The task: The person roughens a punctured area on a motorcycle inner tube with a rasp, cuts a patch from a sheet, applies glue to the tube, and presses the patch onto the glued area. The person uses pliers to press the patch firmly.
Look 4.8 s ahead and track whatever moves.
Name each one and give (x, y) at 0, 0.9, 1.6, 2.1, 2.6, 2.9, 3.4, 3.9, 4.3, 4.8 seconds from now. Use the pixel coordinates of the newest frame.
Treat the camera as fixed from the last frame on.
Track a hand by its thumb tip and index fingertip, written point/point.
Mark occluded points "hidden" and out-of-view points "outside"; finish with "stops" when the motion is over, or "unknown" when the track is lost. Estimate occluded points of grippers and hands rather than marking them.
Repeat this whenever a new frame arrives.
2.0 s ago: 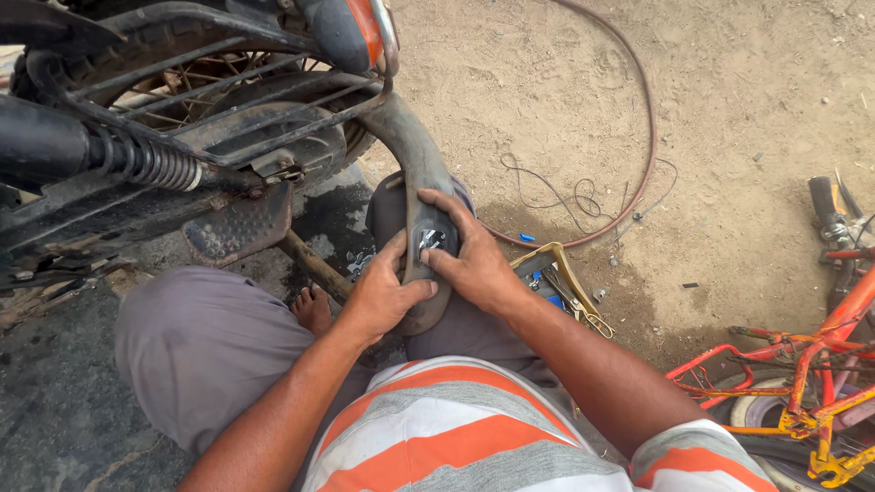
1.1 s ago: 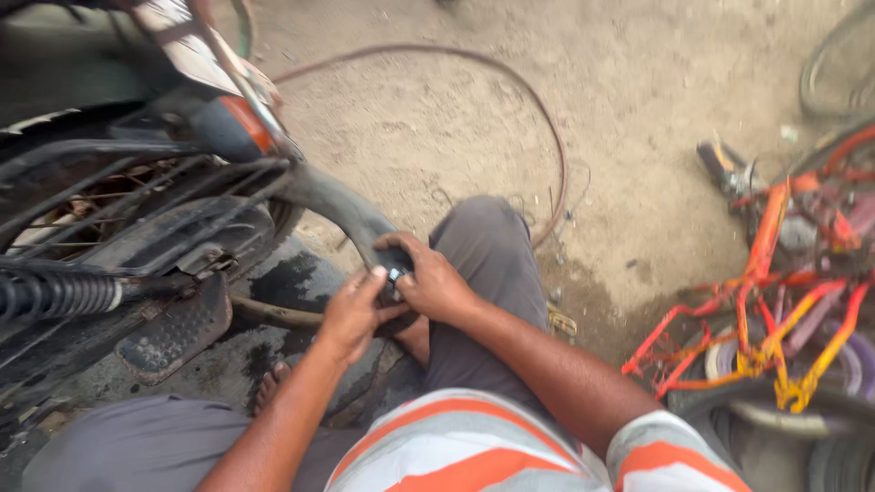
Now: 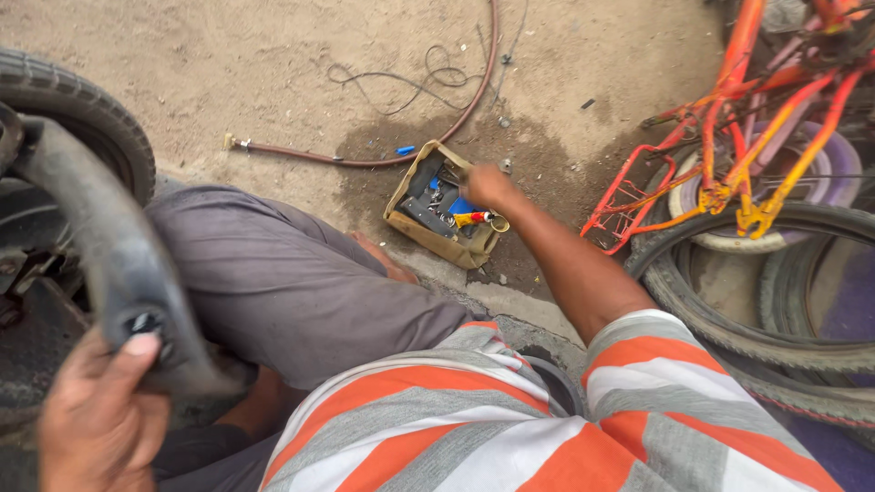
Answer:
dark grey rubber inner tube: (130, 287) (202, 274) (193, 289) (181, 288) (185, 281) (191, 273) (203, 270) (196, 276) (199, 279) (218, 262)
grey rasp with wooden end: hidden (367, 193) (248, 307) (256, 309) stops
brass-handled scissors: (484, 212) (484, 212) (484, 212) (480, 194) (469, 194) (463, 194) (265, 209) (177, 285) (146, 298) (175, 258)
left hand: (143, 344)/(151, 324) (210, 311)/(183, 265) (198, 321)/(165, 274) (204, 315)/(162, 283) (206, 311)/(166, 273) (209, 298)/(174, 251) (209, 297)/(176, 239) (215, 304)/(170, 248) (205, 298)/(159, 233) (227, 289)/(145, 227)
right hand: (452, 184)/(450, 174) (366, 181)/(361, 195) (258, 331)/(226, 271) (462, 180)/(470, 180) (476, 214)/(484, 200) (459, 205)/(457, 193) (309, 241)/(310, 208) (245, 301)/(232, 256) (254, 293)/(226, 267) (265, 255)/(253, 234)

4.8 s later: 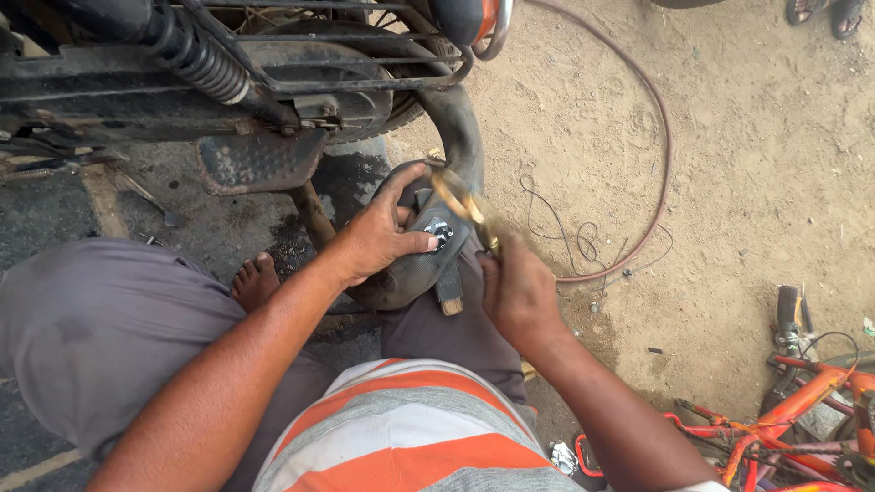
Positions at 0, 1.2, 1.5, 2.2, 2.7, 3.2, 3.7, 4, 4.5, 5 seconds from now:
dark grey rubber inner tube: (440, 227) (443, 224) (394, 195) (342, 215) (364, 222) (401, 226) (413, 221) (413, 221) (407, 209) (407, 213)
grey rasp with wooden end: (448, 283) (452, 278) (522, 254) (406, 250) (388, 239) (468, 137) hidden hidden hidden hidden
brass-handled scissors: (469, 212) (455, 237) (539, 240) (378, 264) (378, 242) (490, 111) (464, 109) (483, 100) (467, 77) (468, 88)
left hand: (434, 247)/(422, 169) (435, 240)/(431, 175) (375, 219)/(389, 158) (330, 217)/(340, 190) (366, 219)/(363, 195) (406, 223)/(397, 202) (413, 227)/(422, 186) (346, 187)/(337, 168) (320, 145)/(312, 160) (302, 142)/(293, 159)
right hand: (485, 254)/(491, 237) (433, 301)/(478, 248) (531, 300)/(554, 275) (401, 251)/(398, 242) (383, 241)/(379, 229) (441, 121)/(450, 124) (438, 111)/(451, 128) (445, 97)/(450, 97) (435, 60)/(438, 59) (453, 67)/(454, 69)

